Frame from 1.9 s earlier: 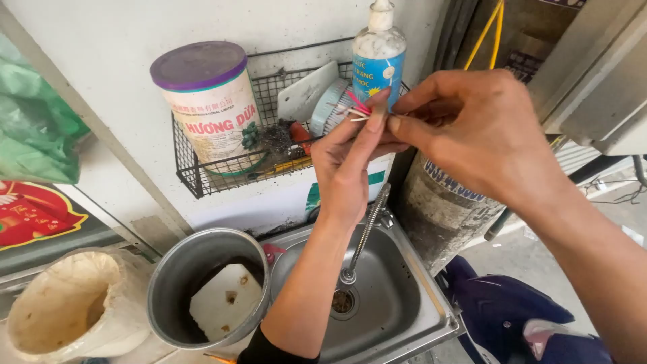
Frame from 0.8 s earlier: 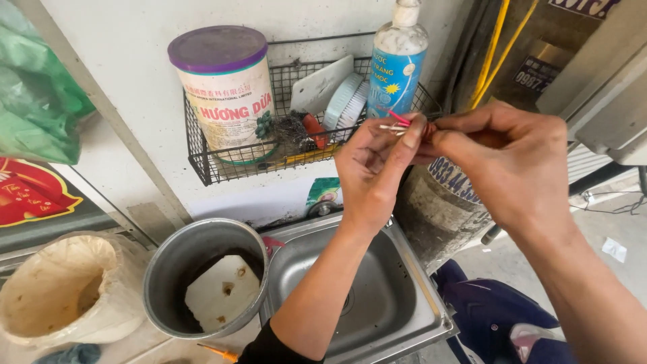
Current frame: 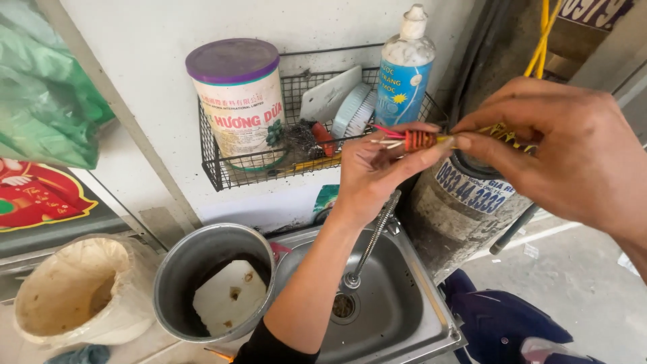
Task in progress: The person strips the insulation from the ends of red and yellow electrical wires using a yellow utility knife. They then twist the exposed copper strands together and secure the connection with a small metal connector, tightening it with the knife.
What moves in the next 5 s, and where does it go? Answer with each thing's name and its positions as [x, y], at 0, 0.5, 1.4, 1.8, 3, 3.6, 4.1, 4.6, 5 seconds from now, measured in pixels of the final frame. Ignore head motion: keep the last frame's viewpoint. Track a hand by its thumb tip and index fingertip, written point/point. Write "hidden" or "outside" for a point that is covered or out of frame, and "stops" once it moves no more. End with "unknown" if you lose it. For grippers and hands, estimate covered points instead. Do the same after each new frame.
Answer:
yellow wires with red ribbed connector sleeve: [425, 141] [424, 145] [415, 141] [412, 140] [442, 126] [447, 133] stops
left hand: [435, 159]/[437, 133] [433, 163]/[435, 139] [419, 157]/[420, 141] [415, 155]/[419, 143] [426, 119]/[433, 128] [424, 132]/[437, 126] [422, 127]/[438, 117] [424, 127]/[444, 125] [436, 132]/[437, 129]
right hand: [458, 140]/[460, 132] [457, 145]/[458, 138] [442, 155]/[439, 136] [434, 147]/[436, 140] [463, 126]/[474, 124] [469, 135]/[477, 125] [469, 136]/[473, 124] [471, 136]/[472, 125] [466, 144]/[483, 137]

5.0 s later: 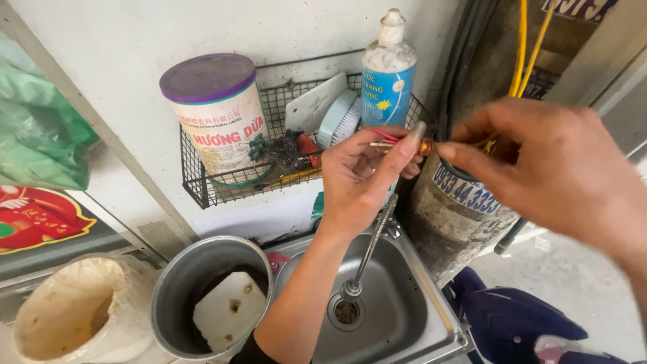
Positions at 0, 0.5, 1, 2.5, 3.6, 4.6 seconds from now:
yellow wires with red ribbed connector sleeve: [426, 148] [432, 133] [424, 125] [424, 156] [436, 164] [410, 124]
left hand: [412, 145]/[415, 141] [415, 131]/[418, 120] [409, 114]/[419, 128] [418, 152]/[424, 150] [424, 163]/[427, 160] [374, 58]/[397, 125]
right hand: [447, 155]/[465, 146] [454, 130]/[459, 159] [445, 133]/[445, 139] [440, 158]/[438, 160] [445, 168]/[438, 153] [424, 139]/[434, 130]

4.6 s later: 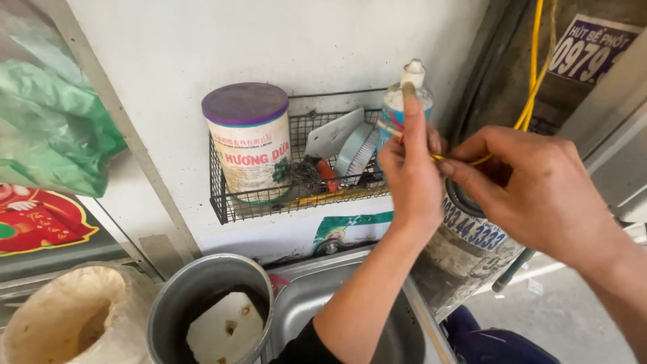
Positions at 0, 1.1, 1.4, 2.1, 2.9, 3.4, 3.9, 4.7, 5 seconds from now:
yellow wires with red ribbed connector sleeve: [437, 157] [447, 152] [445, 158] [453, 163] [445, 159] [448, 170] [443, 174] [449, 184] [447, 183]
left hand: [411, 98]/[425, 157] [449, 102]/[442, 145] [429, 120]/[445, 153] [453, 123]/[468, 160] [427, 123]/[426, 162] [442, 133]/[440, 167] [421, 143]/[418, 188] [440, 163]/[433, 196] [434, 158]/[433, 192]
right hand: [448, 172]/[457, 165] [456, 160]/[465, 165] [458, 152]/[471, 163] [461, 170]/[467, 175] [465, 164]/[470, 164] [471, 177]/[469, 171] [466, 177]/[472, 147] [460, 186]/[462, 187] [459, 195]/[457, 181]

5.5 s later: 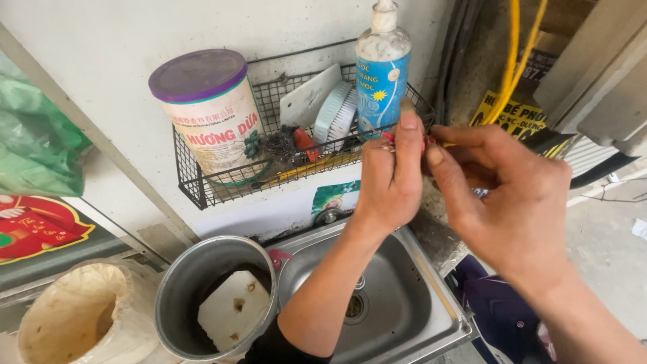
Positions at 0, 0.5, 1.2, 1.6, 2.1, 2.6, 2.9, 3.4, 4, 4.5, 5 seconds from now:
yellow wires with red ribbed connector sleeve: [427, 143] [434, 156] [432, 143] [425, 117] [415, 104] [419, 101] [429, 90] [420, 97] [407, 83] [408, 84] [416, 96]
left hand: [411, 117]/[417, 151] [419, 132]/[425, 167] [422, 136]/[438, 156] [401, 102]/[420, 108] [381, 61]/[418, 104] [387, 66]/[446, 84] [398, 49]/[440, 79] [391, 49]/[415, 92] [417, 93]/[421, 77] [421, 96]/[424, 84] [434, 117]/[425, 102]
right hand: [434, 154]/[438, 139] [449, 149]/[447, 142] [439, 139]/[435, 146] [447, 125]/[460, 115] [436, 120]/[442, 119] [442, 107]/[448, 117] [451, 98]/[462, 109] [444, 103]/[452, 118] [430, 95]/[439, 101] [451, 82]/[450, 71] [437, 102]/[433, 101]

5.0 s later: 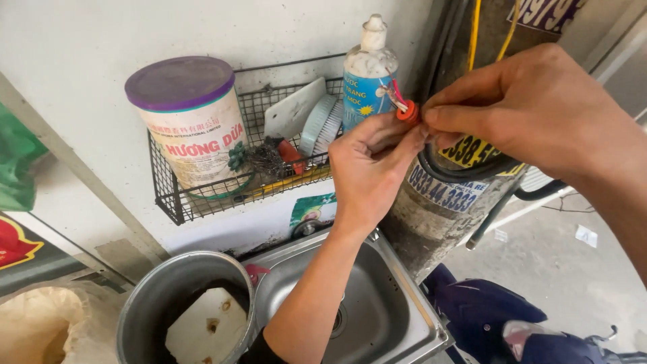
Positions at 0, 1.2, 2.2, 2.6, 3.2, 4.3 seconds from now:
yellow wires with red ribbed connector sleeve: [409, 112] [410, 142] [411, 154] [398, 133] [419, 115] [414, 107]
left hand: [426, 133]/[416, 118] [424, 158]/[413, 145] [423, 164]/[409, 157] [411, 142]/[406, 120] [402, 84]/[426, 92] [410, 73]/[423, 108]
right hand: [431, 119]/[425, 117] [435, 145]/[431, 166] [432, 153]/[429, 166] [436, 145]/[439, 131] [435, 121]/[433, 119] [442, 112]/[442, 115]

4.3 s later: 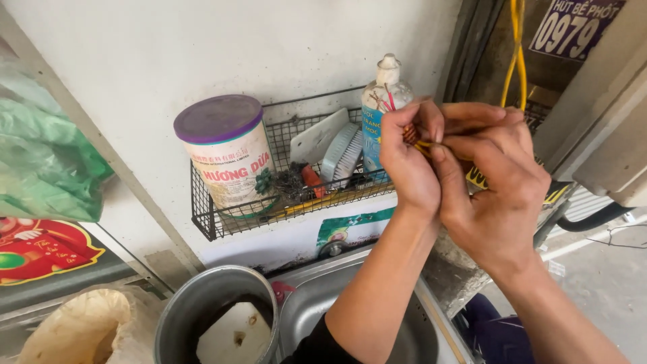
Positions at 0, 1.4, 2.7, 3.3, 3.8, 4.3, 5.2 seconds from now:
yellow wires with red ribbed connector sleeve: [416, 140] [411, 167] [427, 189] [431, 200] [431, 232] [451, 199] [471, 217]
left hand: [411, 109]/[425, 140] [393, 154]/[407, 156] [410, 185]/[423, 173] [420, 204]/[416, 188] [411, 224]/[443, 211] [447, 233]/[440, 197] [465, 237]/[469, 222]
right hand: [442, 144]/[443, 147] [430, 163]/[430, 165] [447, 185]/[450, 180] [465, 199]/[466, 185] [437, 232]/[441, 225] [462, 197]/[463, 187] [478, 214]/[480, 206]

